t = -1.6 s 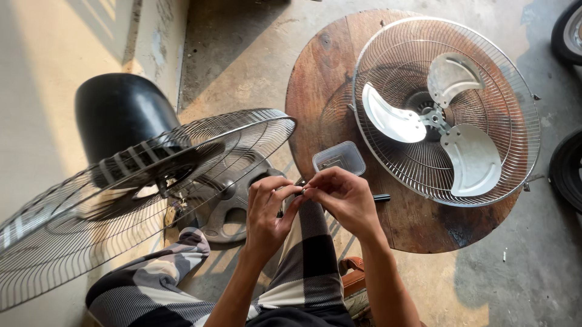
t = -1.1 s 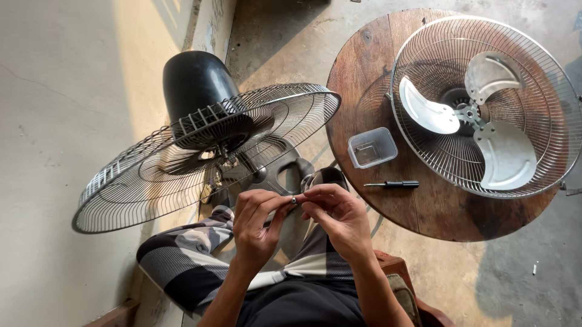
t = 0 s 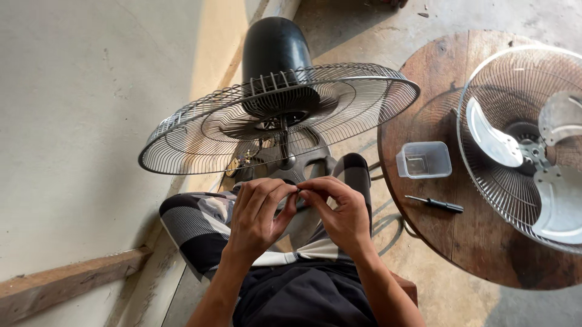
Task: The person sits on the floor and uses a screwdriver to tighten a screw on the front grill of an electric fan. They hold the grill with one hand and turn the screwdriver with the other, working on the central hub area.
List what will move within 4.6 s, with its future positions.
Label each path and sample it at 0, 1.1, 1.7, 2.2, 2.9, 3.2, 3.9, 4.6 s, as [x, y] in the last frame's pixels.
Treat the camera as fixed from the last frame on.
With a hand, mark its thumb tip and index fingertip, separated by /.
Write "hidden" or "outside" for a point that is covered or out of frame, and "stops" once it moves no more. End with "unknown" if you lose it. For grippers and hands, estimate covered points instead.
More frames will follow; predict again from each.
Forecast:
dark wire fan grill: [280, 114] [280, 114] [281, 113] [282, 109] [279, 102] [277, 100] [278, 93] [275, 85]
small metal screw: [298, 189] [296, 168] [302, 119] [299, 120] hidden hidden hidden hidden
left hand: [294, 194]/[291, 184] [288, 172]/[282, 160] [265, 122]/[284, 111] [273, 118]/[281, 104] [272, 117]/[261, 98] [273, 116]/[260, 97] [274, 103]/[248, 80] [273, 100]/[244, 74]
right hand: [304, 194]/[300, 185] [302, 174]/[300, 165] [306, 126]/[307, 118] [301, 123]/[304, 116] [301, 119]/[302, 114] [299, 117]/[299, 111] [299, 103]/[313, 104] [299, 99]/[310, 99]

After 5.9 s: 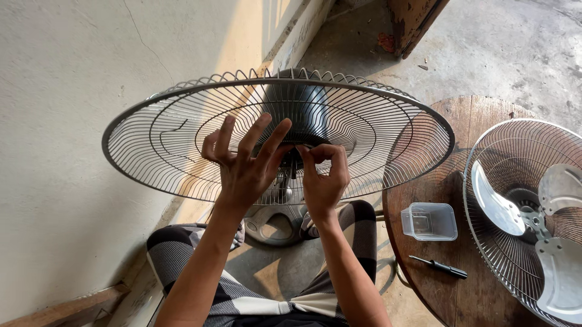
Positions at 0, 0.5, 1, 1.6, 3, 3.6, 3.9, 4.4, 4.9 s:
dark wire fan grill: [284, 139] [285, 139] [283, 137] [284, 143] [291, 146] [298, 146] stops
black-handled screwdriver: [440, 266] [440, 266] [440, 266] [440, 266] [435, 260] [377, 242] [342, 201] [328, 186] [326, 186]
left hand: [286, 146]/[286, 125] [291, 145]/[280, 124] [292, 143]/[277, 121] [290, 144]/[273, 124] [282, 149]/[271, 124] [300, 147]/[287, 125] stops
right hand: [301, 147]/[312, 152] [304, 146]/[314, 150] [311, 158]/[320, 154] [343, 203]/[354, 185] [433, 264]/[436, 255] [374, 247]/[375, 231] [341, 205]/[344, 191] [326, 192]/[331, 177] [328, 192]/[333, 178]

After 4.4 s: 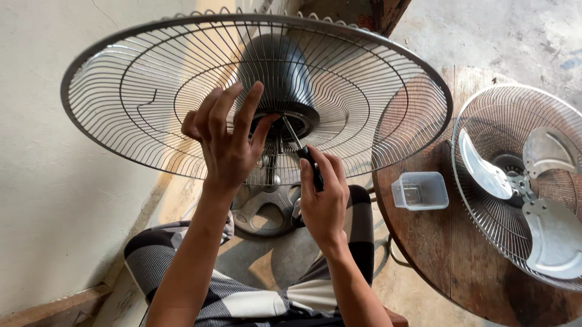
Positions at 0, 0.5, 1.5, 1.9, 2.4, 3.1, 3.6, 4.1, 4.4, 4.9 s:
dark wire fan grill: [269, 109] [269, 108] [273, 106] [274, 106] [275, 109] [279, 94] [278, 93] [280, 95] stops
black-handled screwdriver: [305, 153] [303, 152] [302, 150] [301, 148] [298, 153] [306, 141] [305, 138] [310, 143] stops
left hand: [279, 115]/[257, 90] [278, 115]/[258, 90] [276, 114]/[253, 87] [276, 114]/[254, 86] [279, 115]/[257, 89] [282, 106]/[269, 76] [282, 106]/[264, 75] [288, 107]/[270, 77] [288, 110]/[274, 80] [288, 113]/[273, 80]
right hand: [304, 161]/[309, 146] [305, 161]/[310, 146] [304, 162]/[312, 144] [303, 160]/[309, 143] [299, 164]/[306, 149] [307, 149]/[309, 138] [305, 146]/[312, 131] [318, 151]/[308, 146] [322, 144]/[307, 158] [325, 147]/[308, 155]

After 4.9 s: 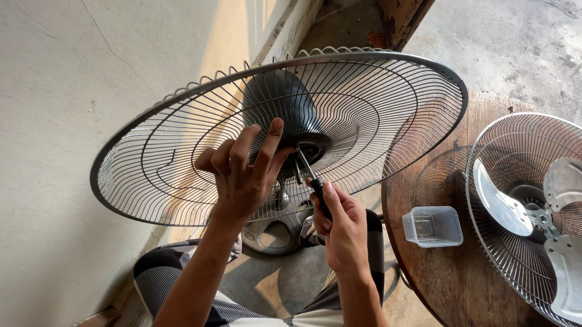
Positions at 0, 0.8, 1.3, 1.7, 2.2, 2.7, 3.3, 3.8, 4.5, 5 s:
right hand: [331, 188]/[313, 195] [308, 196]/[314, 181] [313, 193]/[315, 176] [316, 188]/[310, 179] [313, 190]/[316, 177] [314, 188]/[321, 174] [318, 186]/[307, 189] [324, 179]/[299, 188] [315, 190]/[312, 181] [327, 180]/[306, 180]

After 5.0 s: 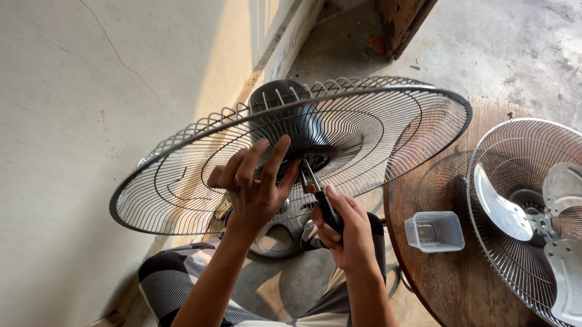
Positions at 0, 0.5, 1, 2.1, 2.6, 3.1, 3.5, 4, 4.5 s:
right hand: [335, 189]/[313, 188] [320, 198]/[315, 183] [318, 198]/[312, 194] [334, 189]/[307, 198] [318, 202]/[329, 190] [317, 199]/[324, 189] [318, 200]/[319, 193] stops

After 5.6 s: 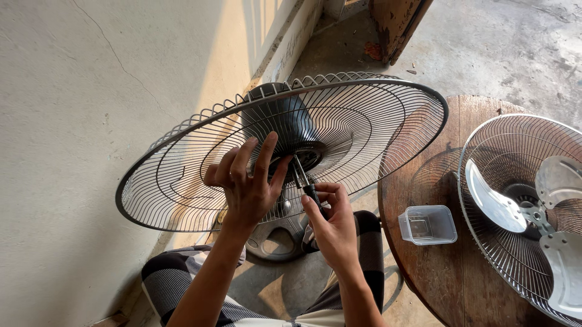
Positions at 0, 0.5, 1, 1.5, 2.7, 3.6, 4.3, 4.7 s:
right hand: [305, 198]/[313, 189] [305, 197]/[307, 194] [309, 196]/[301, 196] [309, 201]/[308, 190] [311, 202]/[316, 190] [319, 194]/[308, 194] [309, 196]/[320, 181] [312, 192]/[317, 183]

